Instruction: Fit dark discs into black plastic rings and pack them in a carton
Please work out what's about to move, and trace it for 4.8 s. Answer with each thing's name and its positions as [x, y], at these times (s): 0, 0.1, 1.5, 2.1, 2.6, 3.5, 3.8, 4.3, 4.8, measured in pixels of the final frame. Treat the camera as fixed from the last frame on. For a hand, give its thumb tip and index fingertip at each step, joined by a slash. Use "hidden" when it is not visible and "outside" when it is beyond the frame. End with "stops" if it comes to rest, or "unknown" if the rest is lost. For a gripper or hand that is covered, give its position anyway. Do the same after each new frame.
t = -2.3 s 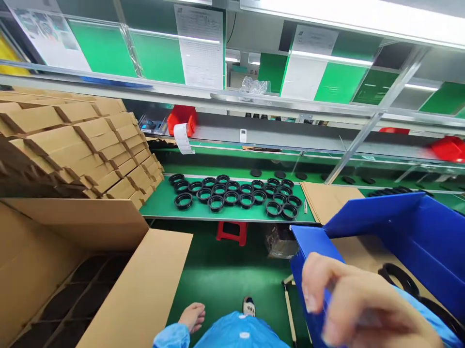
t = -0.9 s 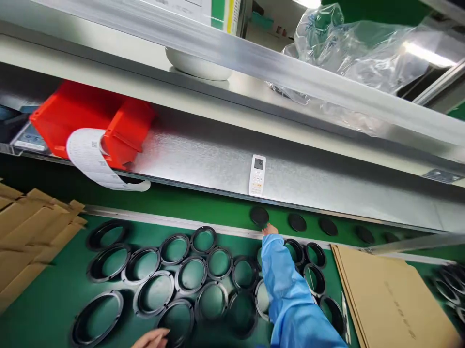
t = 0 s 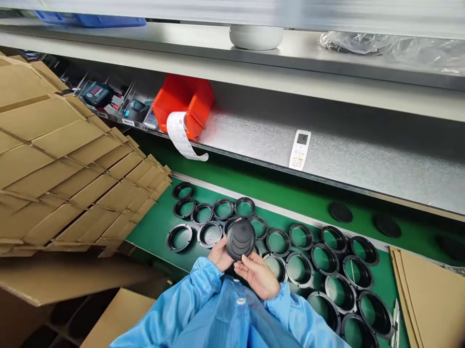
dark round disc: [240, 240] [237, 241] [237, 258] [221, 256] [201, 213] [178, 198] [182, 195] [182, 195] [188, 189]
left hand: [227, 235]/[238, 232] [224, 236]/[236, 234] [219, 252]/[240, 247] [208, 246]/[218, 245] [180, 215]/[181, 210] [167, 239]/[171, 233] [175, 238]/[178, 232] [194, 204]/[189, 198] [197, 190]/[183, 181]
right hand: [245, 254]/[243, 256] [244, 255]/[241, 262] [259, 242]/[242, 250] [216, 279]/[218, 240] [189, 226]/[197, 202] [168, 197]/[169, 186] [200, 192]/[202, 184] unknown

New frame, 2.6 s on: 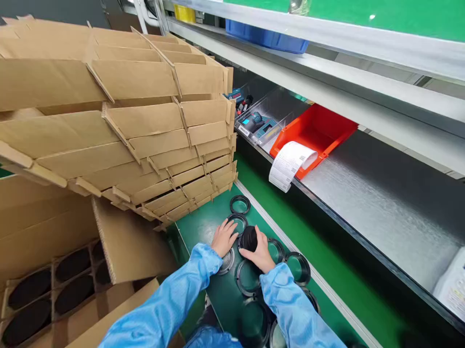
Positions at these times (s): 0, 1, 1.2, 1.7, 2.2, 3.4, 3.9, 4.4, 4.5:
dark round disc: [248, 239] [232, 206] [237, 205] [237, 205] [245, 202] [250, 216] [236, 207] [249, 230] [249, 231]
black plastic ring: [240, 205] hidden hidden hidden hidden [257, 218] [249, 214] stops
left hand: [238, 236]/[238, 229] [217, 256]/[222, 250] [222, 256]/[226, 251] [254, 231]/[250, 220] [257, 213]/[247, 195] [263, 222]/[250, 206] [246, 205]/[235, 196] [248, 227]/[241, 223] [247, 228]/[241, 224]
right hand: [241, 253]/[256, 228] [228, 204]/[233, 193] [263, 219]/[266, 211] unknown

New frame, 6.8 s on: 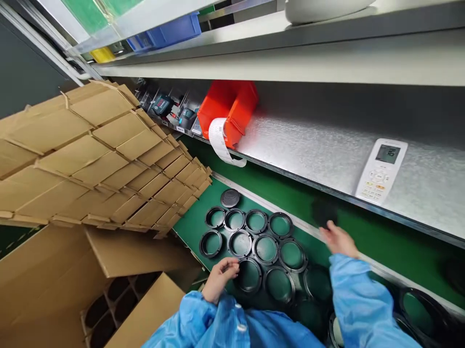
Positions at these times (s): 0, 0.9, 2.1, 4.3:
dark round disc: [314, 248] [213, 275] [216, 222] [207, 217]
dark round disc: [455, 274] [455, 274] hidden [369, 232]
left hand: [238, 266]/[238, 261] [183, 268]/[214, 260] [199, 221]/[200, 221] [247, 276]/[244, 270]

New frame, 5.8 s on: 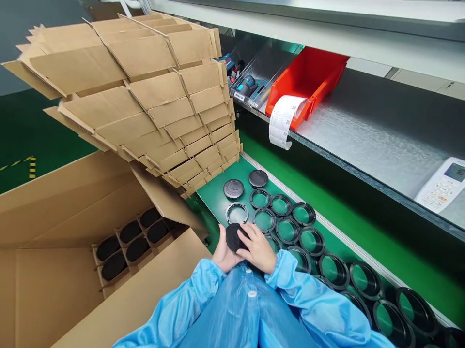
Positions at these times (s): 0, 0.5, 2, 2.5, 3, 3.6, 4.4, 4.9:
dark round disc: [235, 238] [229, 230] hidden hidden [238, 206] stops
dark round disc: hidden hidden outside outside [403, 251] [277, 337] [243, 273] [270, 244]
left hand: [224, 226]/[246, 226] [220, 216]/[236, 218] unknown
right hand: [237, 250]/[237, 232] [225, 244]/[228, 212] unknown

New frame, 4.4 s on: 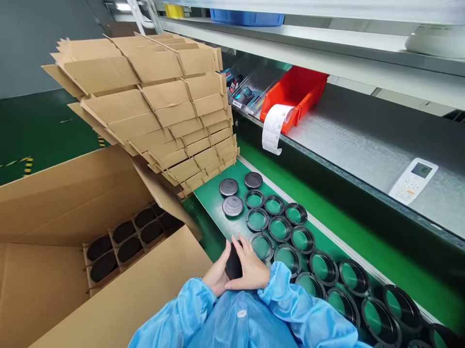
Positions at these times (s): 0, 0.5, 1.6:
dark round disc: [233, 262] [261, 239] [245, 231]
left hand: [230, 242]/[248, 245] [251, 220]/[248, 218] [221, 225]/[222, 228]
right hand: [227, 293]/[232, 238] [256, 252]/[270, 223] [240, 238]/[248, 218]

